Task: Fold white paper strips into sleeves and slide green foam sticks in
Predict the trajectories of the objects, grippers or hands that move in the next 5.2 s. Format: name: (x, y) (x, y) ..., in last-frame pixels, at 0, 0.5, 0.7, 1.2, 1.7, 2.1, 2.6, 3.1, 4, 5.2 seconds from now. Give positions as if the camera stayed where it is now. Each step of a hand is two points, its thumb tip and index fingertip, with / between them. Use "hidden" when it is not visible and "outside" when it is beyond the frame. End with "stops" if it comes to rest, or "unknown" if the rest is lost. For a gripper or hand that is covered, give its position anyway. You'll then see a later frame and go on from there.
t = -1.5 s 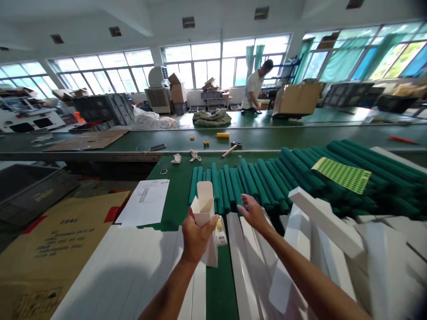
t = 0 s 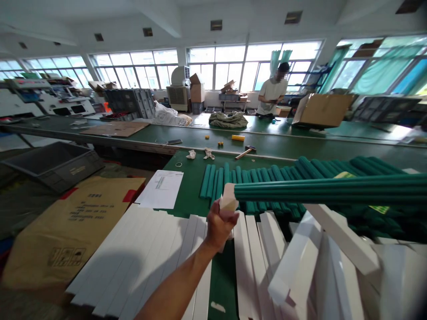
white paper sleeve box: (228, 210) (244, 218) (245, 224) (229, 214) (227, 220) (230, 222) (228, 222) (227, 231) (229, 227) (220, 229)
left hand: (237, 214)/(224, 200) (249, 227)/(236, 206) (250, 231)/(234, 209) (239, 224)/(221, 202) (225, 210)/(227, 202) (230, 219)/(232, 201) (229, 211)/(234, 200) (231, 215)/(236, 201) (229, 213)/(237, 199) (215, 232)/(226, 218)

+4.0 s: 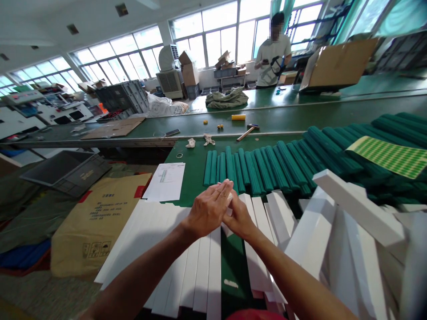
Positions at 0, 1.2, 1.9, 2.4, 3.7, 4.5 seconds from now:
white paper sleeve box: (228, 217) (218, 222) (214, 222) (211, 223) (228, 211) (218, 218)
left hand: (227, 202)/(234, 187) (214, 224)/(223, 209) (209, 222)/(217, 207) (210, 223)/(218, 208) (230, 214)/(228, 195) (220, 202)/(208, 183)
right hand: (216, 210)/(219, 188) (239, 213)/(239, 211) (235, 211)/(234, 215) (234, 218)/(234, 225) (228, 206)/(238, 208) (240, 214)/(243, 212)

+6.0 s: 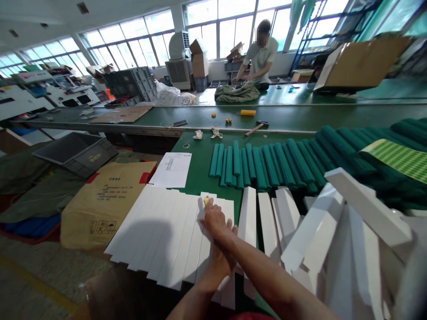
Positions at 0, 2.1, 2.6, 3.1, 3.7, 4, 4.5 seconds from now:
white paper sleeve box: hidden (247, 182) (258, 179) (275, 187) (263, 187) (262, 183) (260, 176)
green foam stick bundle: hidden (251, 155) (284, 153) outside (261, 187) hidden hidden
left hand: (236, 246)/(237, 230) (264, 181)/(243, 178) (278, 186)/(249, 173) (296, 202)/(266, 180) (281, 196)/(250, 174) (272, 199)/(254, 175) (256, 183)/(258, 179)
right hand: (204, 216)/(212, 200) (254, 154)/(251, 149) unknown

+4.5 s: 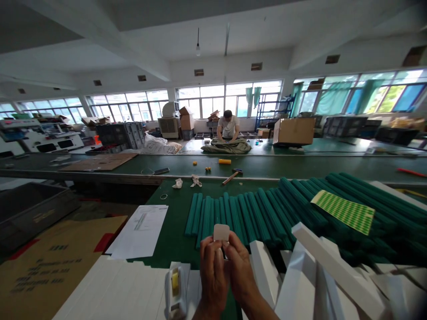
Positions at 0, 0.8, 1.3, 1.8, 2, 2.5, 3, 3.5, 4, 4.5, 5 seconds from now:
white paper sleeve box: (222, 242) (222, 263) (220, 263) (222, 261) (221, 255) (222, 269) (213, 275) (216, 279) (207, 262) outside outside
left hand: (217, 251)/(220, 245) (221, 261)/(224, 236) (226, 263)/(234, 244) (225, 254)/(230, 237) (227, 258)/(232, 244) (223, 265)/(230, 244) (202, 289)/(215, 268) (232, 310)/(241, 290) (212, 271)/(218, 254) outside outside
right hand: (223, 242)/(217, 237) (230, 266)/(224, 240) (210, 272)/(215, 250) (211, 267)/(213, 247) (211, 269)/(210, 247) (211, 276)/(207, 256) (224, 243)/(221, 243) (210, 242)/(198, 235) (234, 234)/(235, 226) (166, 295)/(183, 270) (165, 292)/(181, 285)

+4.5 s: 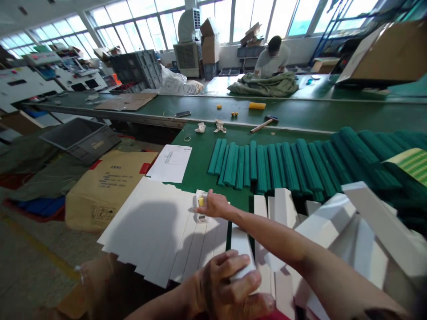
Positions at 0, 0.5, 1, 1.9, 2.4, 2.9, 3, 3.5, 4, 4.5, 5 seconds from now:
white paper sleeve box: (242, 253) (236, 256) (219, 314) (219, 299) (226, 302) (243, 281) (245, 268) (254, 238) (253, 230) (251, 227) (248, 214)
left hand: (260, 302)/(259, 300) (246, 301)/(250, 290) outside outside/(236, 309) outside/(241, 305) (228, 268)/(239, 258) (230, 259)/(243, 253) (259, 224)/(260, 211) (259, 219)/(258, 199) (256, 231)/(262, 211) (260, 227)/(240, 201)
right hand: (195, 210)/(207, 197) (194, 208)/(206, 206) (192, 223)/(204, 208) (207, 203)/(208, 207) (209, 215)/(213, 218) (213, 208)/(212, 210) unknown

